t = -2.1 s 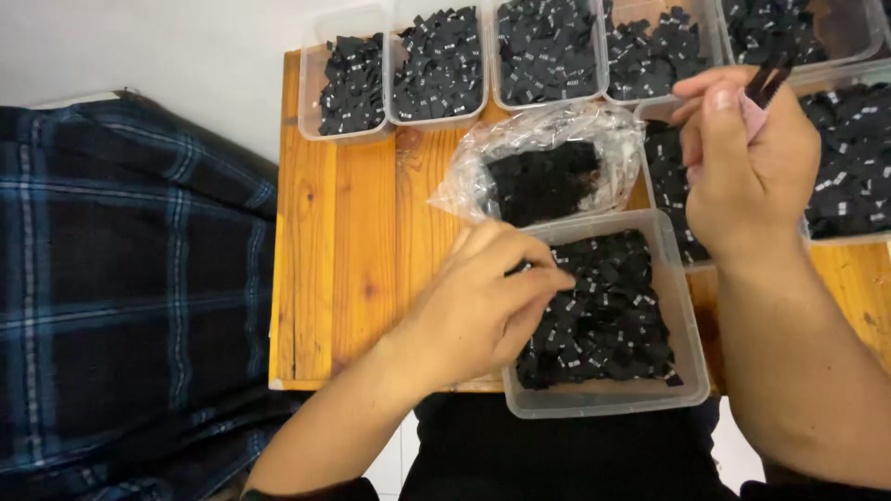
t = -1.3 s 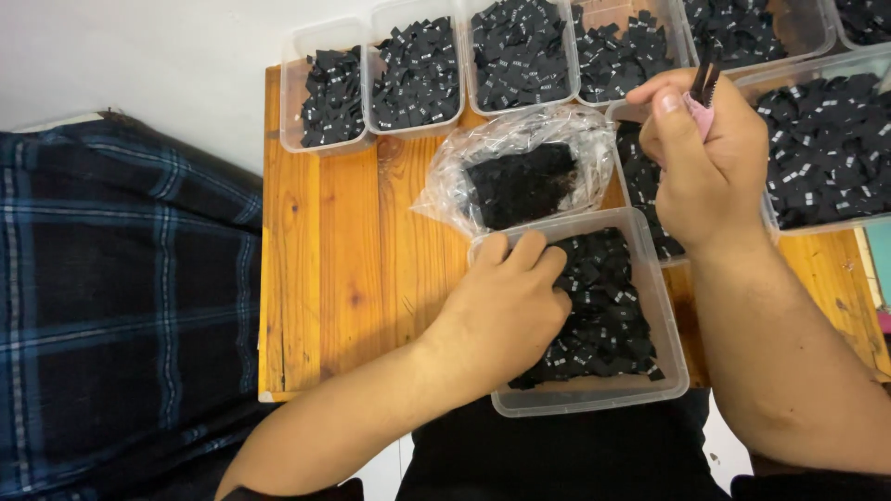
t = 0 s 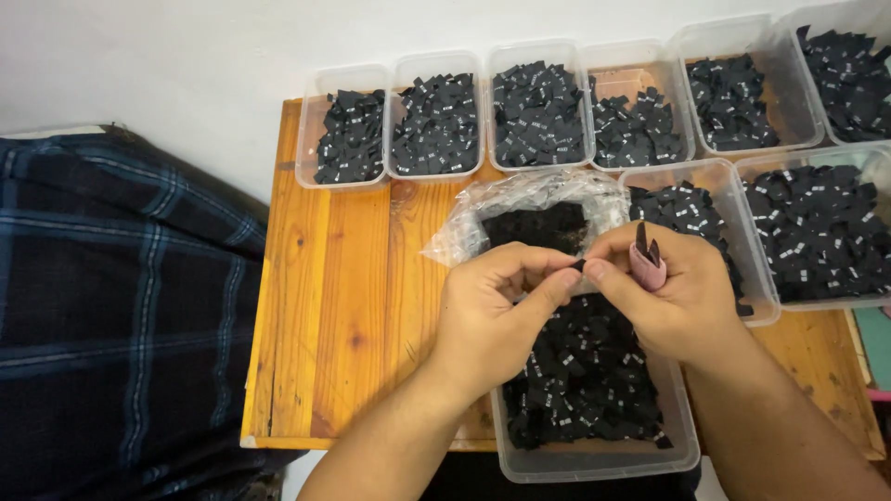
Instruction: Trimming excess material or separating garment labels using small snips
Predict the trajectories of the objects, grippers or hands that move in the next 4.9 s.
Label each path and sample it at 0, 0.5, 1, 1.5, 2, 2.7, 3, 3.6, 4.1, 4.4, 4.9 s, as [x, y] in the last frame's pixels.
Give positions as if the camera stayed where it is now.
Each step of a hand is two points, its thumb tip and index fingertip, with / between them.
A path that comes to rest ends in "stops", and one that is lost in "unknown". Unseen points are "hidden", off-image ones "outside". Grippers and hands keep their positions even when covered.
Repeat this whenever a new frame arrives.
pink-handled thread snips: [647, 264] [640, 265] [649, 258] [641, 265] [589, 278] [592, 286] stops
small black garment label: [578, 266] [573, 270] [578, 279] [573, 271] [543, 264] [543, 270] [544, 272] [545, 274] [546, 280] stops
left hand: [573, 275]/[574, 268] [569, 285]/[565, 273] [569, 289]/[568, 283] [568, 280]/[572, 269] [539, 270]/[542, 263] [540, 276]/[545, 274] [541, 279]/[544, 275] [542, 282]/[546, 280] [544, 287]/[546, 285] [545, 288]/[546, 286] [547, 292]/[547, 279]
right hand: [593, 264]/[594, 267] [584, 272]/[584, 268] [594, 272]/[597, 276] [589, 271]/[591, 274] [584, 293]/[575, 272] [576, 298]/[566, 280] [572, 304]/[560, 282] [572, 301]/[558, 287] [578, 302]/[566, 290] stops

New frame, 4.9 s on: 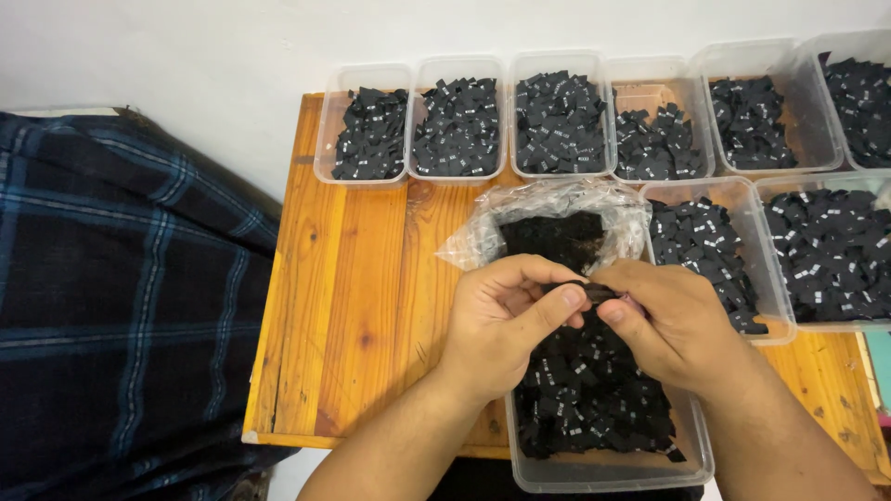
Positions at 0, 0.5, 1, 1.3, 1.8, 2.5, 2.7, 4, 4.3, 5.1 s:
left hand: [577, 295]/[576, 283] [574, 289]/[577, 282] [569, 283]/[567, 268] [575, 286]/[573, 273] [576, 287]/[574, 276] [573, 286]/[571, 276] [573, 285]/[573, 275] [563, 277]/[568, 275] [566, 279]/[569, 274] [571, 284]/[573, 278]

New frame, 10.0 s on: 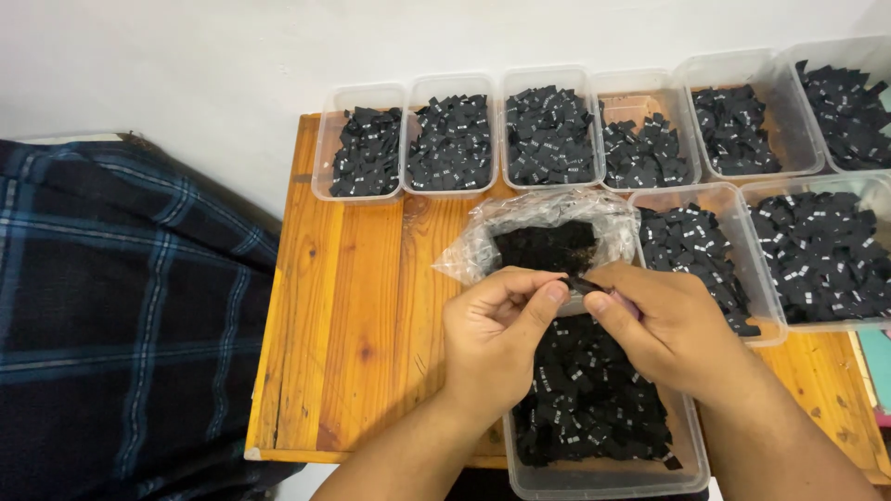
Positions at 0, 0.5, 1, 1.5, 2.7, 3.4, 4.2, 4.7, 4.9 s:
pink-handled thread snips: [610, 295] [609, 297] [607, 299] [613, 293] [606, 299] [632, 277] [636, 274] [650, 283] [646, 285]
small black garment label: [565, 281] [570, 283] [569, 285] [569, 282] [567, 286] [558, 273] [549, 264] [588, 259] [595, 269]
left hand: [559, 288]/[561, 283] [565, 293]/[568, 287] [565, 295]/[568, 292] [564, 291]/[566, 283] [565, 296]/[567, 292] [555, 288]/[560, 264] [527, 281]/[549, 255] [559, 303]/[585, 265] [571, 306]/[596, 270]
right hand: [593, 298]/[580, 297] [594, 299]/[580, 295] [588, 301]/[582, 303] [598, 296]/[599, 308] [590, 302]/[583, 302] [605, 293]/[601, 257] [613, 285]/[596, 229] [603, 288]/[600, 269] [603, 287]/[604, 286]

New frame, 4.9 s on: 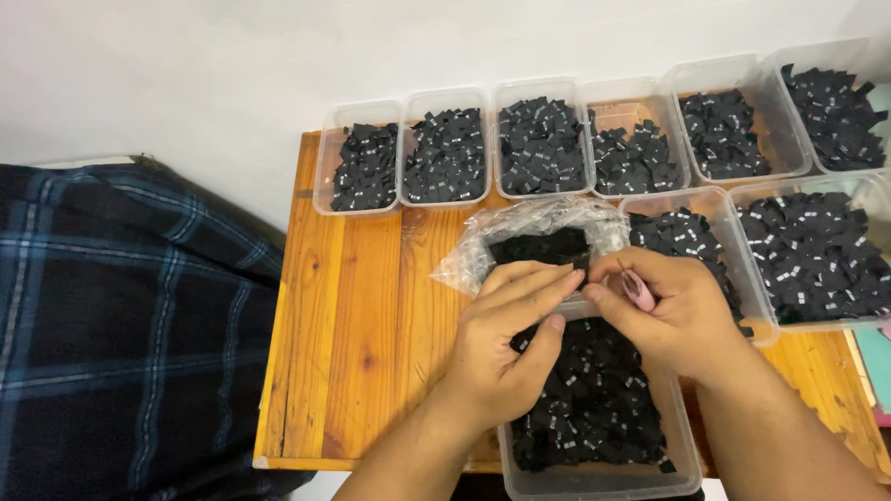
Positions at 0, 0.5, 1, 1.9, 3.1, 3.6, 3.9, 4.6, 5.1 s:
pink-handled thread snips: [633, 288] [620, 300] [629, 294] [624, 296] [585, 296] [586, 295] [587, 293] [602, 289] [602, 299]
small black garment label: [582, 274] [573, 303] [553, 287] [567, 289] [538, 285] [540, 282] [540, 282] [534, 269] [544, 280]
left hand: [557, 311]/[579, 276] [567, 309]/[571, 304] [554, 296]/[553, 282] [561, 298]/[570, 283] [535, 287]/[541, 288] [536, 288]/[542, 289] [536, 286]/[543, 289] [535, 284]/[537, 248] [552, 297]/[547, 268]
right hand: [592, 292]/[593, 290] [583, 307]/[581, 304] [588, 300]/[584, 291] [583, 293]/[581, 290] [575, 301]/[570, 302] [575, 301]/[569, 299] [578, 298]/[566, 293] [584, 294]/[573, 259] [592, 307]/[564, 278]

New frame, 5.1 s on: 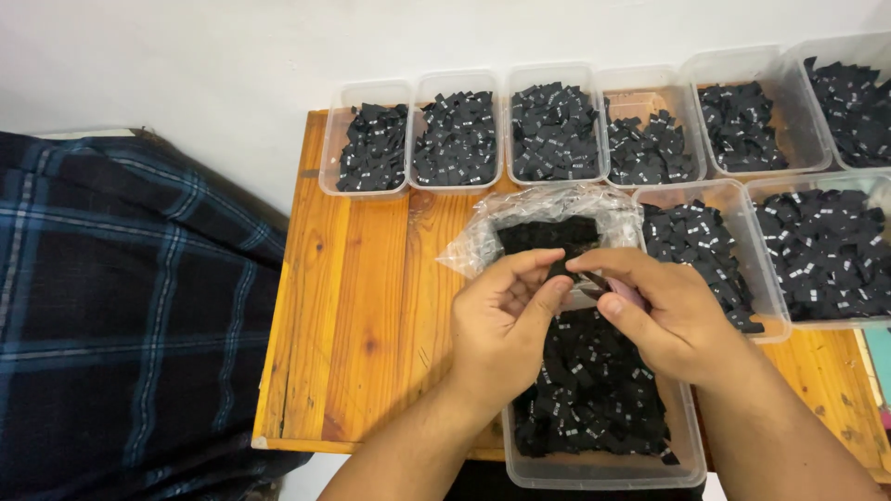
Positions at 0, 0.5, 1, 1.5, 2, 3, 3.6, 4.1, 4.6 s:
pink-handled thread snips: [615, 289] [615, 287] [630, 291] [616, 287] [610, 289] [642, 291] [637, 287] [634, 288] [642, 287]
small black garment label: [558, 267] [558, 268] [559, 267] [562, 273] [566, 276] [566, 274] [579, 288] [571, 283] [588, 289]
left hand: [566, 285]/[562, 255] [568, 280]/[563, 248] [566, 282]/[559, 243] [560, 282]/[564, 268] [564, 283]/[568, 278] [565, 285]/[570, 264] [583, 300]/[591, 278] [573, 294]/[561, 251] [583, 309]/[570, 248]
right hand: [605, 297]/[576, 267] [602, 289]/[570, 251] [603, 297]/[583, 258] [607, 294]/[585, 275] [597, 293]/[572, 286] [608, 296]/[588, 272] [590, 290]/[587, 280] [605, 289]/[583, 254] [603, 286]/[603, 292]

